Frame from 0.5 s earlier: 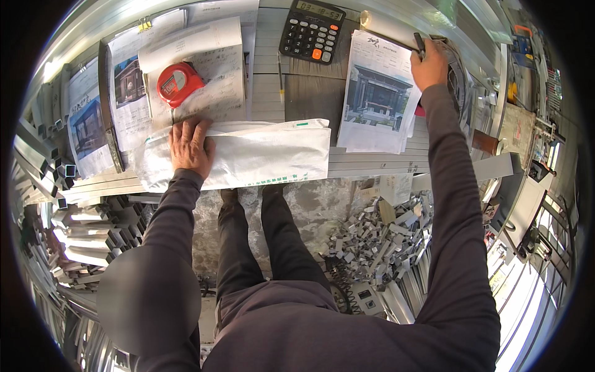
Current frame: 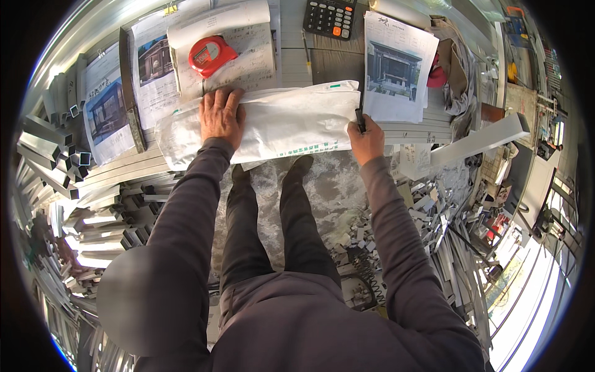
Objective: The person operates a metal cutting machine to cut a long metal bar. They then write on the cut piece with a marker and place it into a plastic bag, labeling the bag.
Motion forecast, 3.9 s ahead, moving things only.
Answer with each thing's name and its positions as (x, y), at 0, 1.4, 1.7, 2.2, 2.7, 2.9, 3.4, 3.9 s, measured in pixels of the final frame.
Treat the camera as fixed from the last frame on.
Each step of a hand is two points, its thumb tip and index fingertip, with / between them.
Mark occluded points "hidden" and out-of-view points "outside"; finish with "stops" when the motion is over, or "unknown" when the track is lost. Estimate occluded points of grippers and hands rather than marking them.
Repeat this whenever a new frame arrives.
white woven plastic bag with green print: (260, 123) (294, 111) (300, 108) stops
black marker pen: (361, 121) (257, 139) (256, 135) (263, 127) (260, 132) (262, 126) (260, 132) (262, 140)
left hand: (239, 107)/(241, 92) (244, 127)/(243, 119) (242, 124)/(241, 119) (240, 128)/(239, 120) (241, 128)/(240, 123) (240, 127)/(239, 121) (241, 129)/(241, 122) (245, 130)/(247, 124)
right hand: (352, 125)/(355, 120) (250, 147)/(249, 129) (243, 136)/(245, 131) (246, 120)/(248, 128) (242, 127)/(249, 134) (243, 121)/(249, 131) (240, 131)/(252, 135) (243, 140)/(251, 137)

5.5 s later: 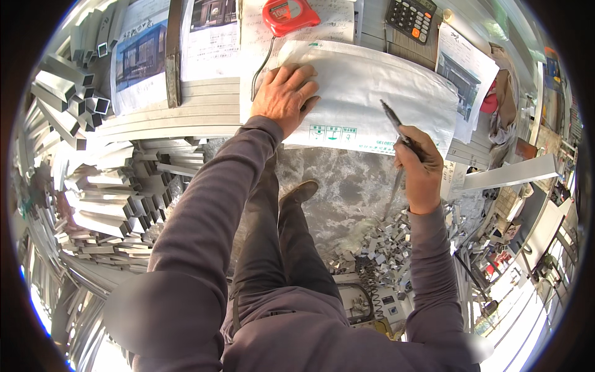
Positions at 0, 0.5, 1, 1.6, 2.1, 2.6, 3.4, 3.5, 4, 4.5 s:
black marker pen: (397, 126) (420, 133) (395, 97) (381, 87) (386, 87) (380, 84) (373, 86) (372, 87) (386, 88) (383, 86)
left hand: (314, 97)/(313, 88) (305, 91)/(321, 74) stops
right hand: (399, 148)/(400, 123) (432, 127)/(427, 128) (384, 86)/(382, 84) (368, 76)/(367, 74) (373, 77)/(374, 74) (365, 76)/(368, 72) (358, 78)/(362, 74) (358, 79)/(362, 77) (370, 76)/(375, 76) (371, 77)/(375, 75)

